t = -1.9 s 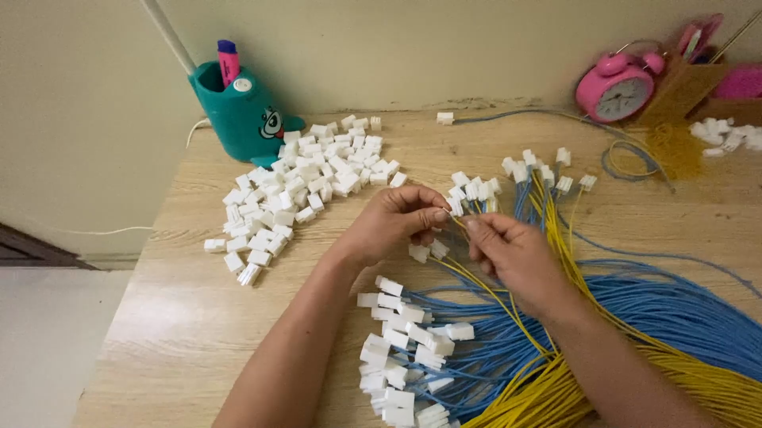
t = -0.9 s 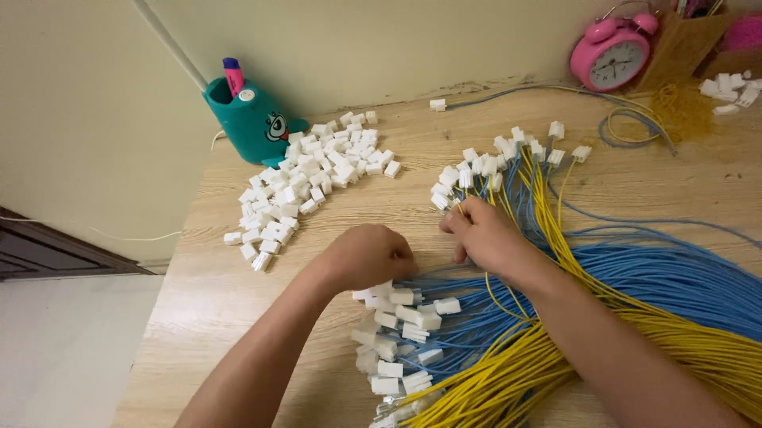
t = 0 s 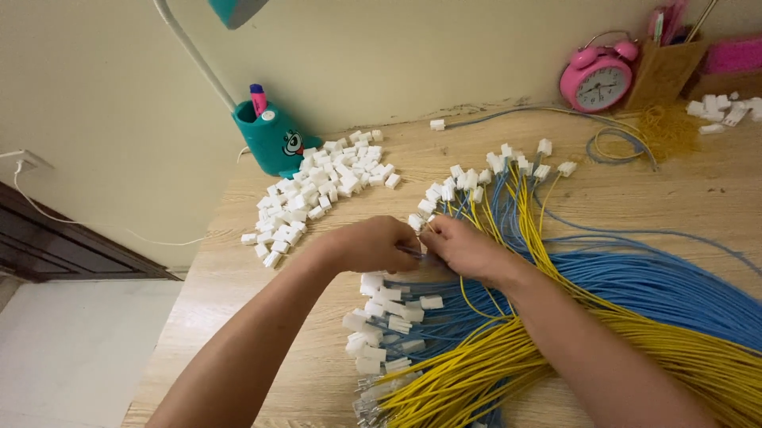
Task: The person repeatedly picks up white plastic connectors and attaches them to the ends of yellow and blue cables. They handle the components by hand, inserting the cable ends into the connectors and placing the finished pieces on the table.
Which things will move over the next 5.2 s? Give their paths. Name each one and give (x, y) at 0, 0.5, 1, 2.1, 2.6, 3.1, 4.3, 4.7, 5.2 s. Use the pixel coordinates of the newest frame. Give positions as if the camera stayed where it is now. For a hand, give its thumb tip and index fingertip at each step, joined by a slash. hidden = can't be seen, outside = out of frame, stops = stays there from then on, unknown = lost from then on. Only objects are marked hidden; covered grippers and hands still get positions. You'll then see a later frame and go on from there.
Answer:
white connector on blue cable: (405, 250) (378, 248) (396, 241) (408, 218) (410, 217) (412, 217) stops
left hand: (415, 261)/(411, 260) (388, 258)/(389, 243) (390, 253)/(384, 238) (403, 199)/(406, 215) (403, 200)/(410, 215) (405, 202)/(412, 217) (409, 208)/(410, 220) (411, 210)/(412, 221) (410, 211)/(415, 216)
right hand: (420, 232)/(425, 245) (423, 240)/(425, 248) (435, 228)/(434, 237) (430, 225)/(434, 226) (433, 220)/(435, 230) (431, 226)/(436, 231) stops

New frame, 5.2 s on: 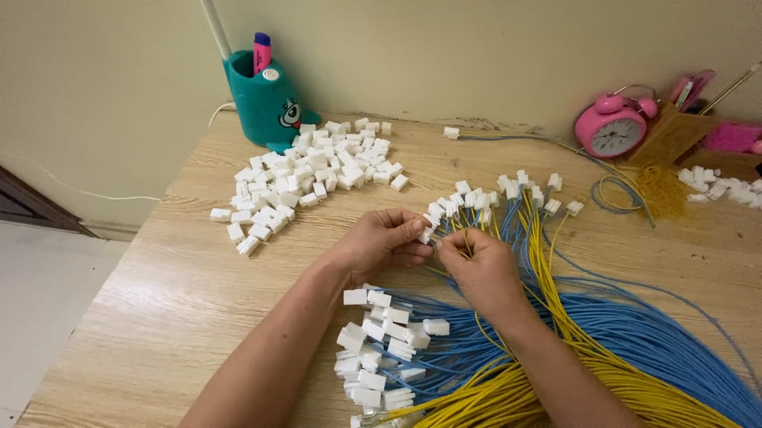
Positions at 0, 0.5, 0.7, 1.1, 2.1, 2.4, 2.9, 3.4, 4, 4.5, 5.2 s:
white connector on blue cable: hidden (406, 265) (403, 254) (407, 250) (409, 221) (404, 220) (408, 218) (412, 227) (413, 226) (414, 225) (418, 229)
yellow cable: hidden hidden hidden hidden (505, 329) (505, 331) (437, 227) (431, 233) (434, 235) stops
left hand: (423, 221)/(424, 227) (426, 230)/(428, 229) (426, 223)/(426, 217) (406, 229)/(405, 209) (405, 215)/(410, 212) (404, 224)/(412, 209) (407, 204)/(412, 213) (418, 197)/(409, 220) (413, 196)/(413, 225) (414, 197)/(414, 225) (418, 200)/(412, 226)
right hand: (442, 245)/(442, 249) (442, 244)/(443, 240) (431, 243)/(422, 240) (418, 265)/(418, 273) (448, 233)/(446, 237) (444, 237)/(441, 240) (448, 231)/(443, 231) (439, 239)/(436, 246) (442, 244)/(437, 255) (443, 241)/(435, 256) (441, 244)/(444, 260)

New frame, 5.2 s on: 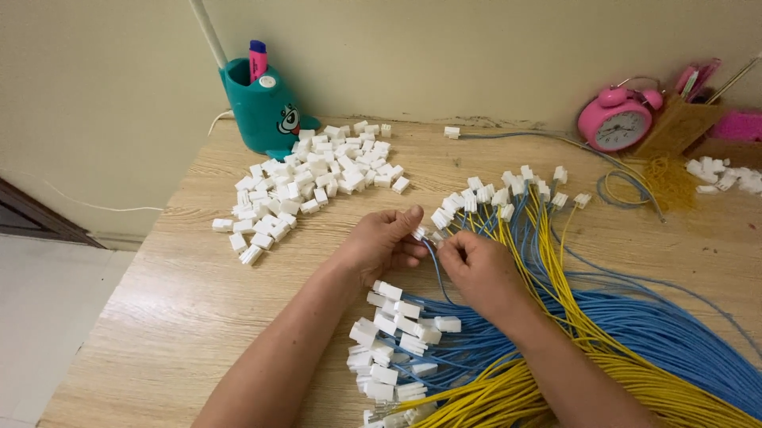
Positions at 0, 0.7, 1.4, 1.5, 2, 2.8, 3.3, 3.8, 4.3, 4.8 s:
white connector on blue cable: (420, 233) (432, 235) (433, 235) (435, 235) (435, 221) (483, 221) (433, 230) hidden hidden hidden
yellow cable: (436, 243) (458, 251) (460, 253) (462, 253) hidden hidden hidden hidden hidden hidden
white connector on blue cable: (448, 323) (448, 323) (448, 323) (448, 323) (448, 323) (448, 323) (451, 308) (453, 261) (449, 251) (446, 246)
yellow cable: hidden hidden hidden hidden hidden hidden hidden hidden (419, 401) (462, 246)
left hand: (419, 204)/(415, 229) (429, 217)/(424, 228) (430, 231)/(430, 231) (431, 231)/(431, 230) (434, 222)/(428, 211) (429, 319)/(436, 305) (451, 300)/(451, 289) (455, 268)/(461, 254) (449, 257)/(453, 248) (443, 252)/(449, 240)
right hand: (444, 248)/(448, 264) (440, 253)/(442, 261) (448, 250)/(444, 264) (449, 250)/(444, 265) (418, 265)/(407, 257) (477, 248)/(475, 238) (465, 320)/(473, 311) (475, 281)/(474, 285) (431, 404)/(433, 400) (476, 251)/(470, 267)

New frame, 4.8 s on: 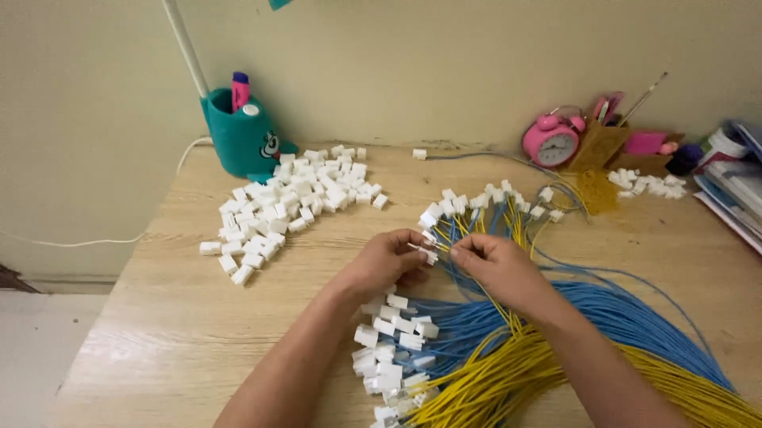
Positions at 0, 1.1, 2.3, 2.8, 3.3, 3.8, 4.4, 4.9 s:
yellow cable: (445, 248) (466, 256) (471, 262) (469, 263) (470, 266) (465, 267) (474, 265) (467, 267)

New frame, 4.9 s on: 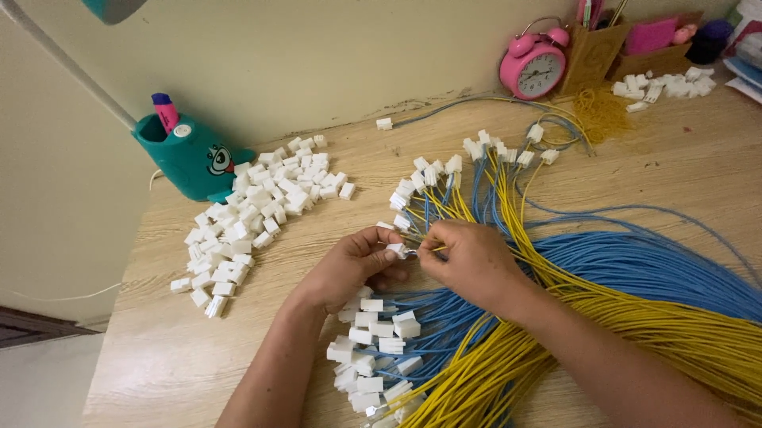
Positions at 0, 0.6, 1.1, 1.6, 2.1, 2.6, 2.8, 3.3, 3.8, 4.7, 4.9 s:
white connector on blue cable: (396, 251) (402, 248) (404, 244) (399, 238) (423, 214) stops
white connector on blue cable: hidden hidden hidden hidden (354, 287) (362, 254) (371, 241) (378, 239) stops
left hand: (394, 256)/(400, 246) (399, 251)/(409, 248) (403, 248)/(412, 239) (396, 241)/(403, 230) (364, 274)/(372, 248) (364, 258)/(374, 249) (367, 242)/(378, 230) (373, 238)/(384, 227) (374, 238)/(383, 229) (376, 243)/(385, 234) (377, 245)/(385, 235)
right hand: (424, 249)/(429, 257) (419, 244)/(432, 263) (424, 240)/(426, 255) (431, 213)/(428, 225) (412, 243)/(413, 248) (412, 244)/(410, 248) (409, 247)/(405, 250) (412, 246)/(410, 254) (413, 237)/(416, 261) (411, 242)/(417, 261) (413, 243)/(420, 262)

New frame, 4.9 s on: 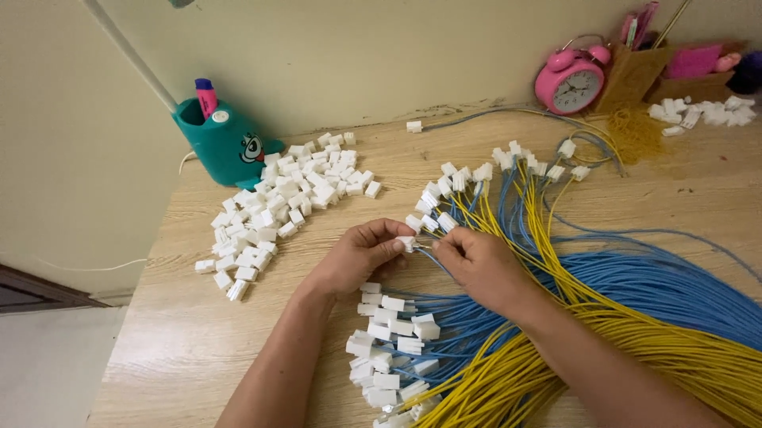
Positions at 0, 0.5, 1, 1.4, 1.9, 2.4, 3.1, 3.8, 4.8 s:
white connector on blue cable: hidden hidden hidden hidden hidden (385, 249) (395, 234) (398, 234) (405, 239)
yellow cable: hidden hidden hidden hidden hidden hidden hidden (420, 341) (424, 242)
left hand: (400, 246)/(409, 236) (407, 243)/(413, 231) (412, 248)/(417, 236) (421, 247)/(427, 236) (415, 241)/(412, 223) (389, 220)/(409, 229) (394, 234)/(403, 226) (398, 235)/(408, 226) (404, 239)/(409, 237)
right hand: (438, 247)/(443, 266) (439, 244)/(444, 265) (440, 250)/(438, 266) (437, 250)/(439, 261) (426, 294)/(427, 292) (433, 273)/(441, 280) (443, 330)/(436, 324) (433, 350)/(439, 353) (428, 249)/(433, 250)

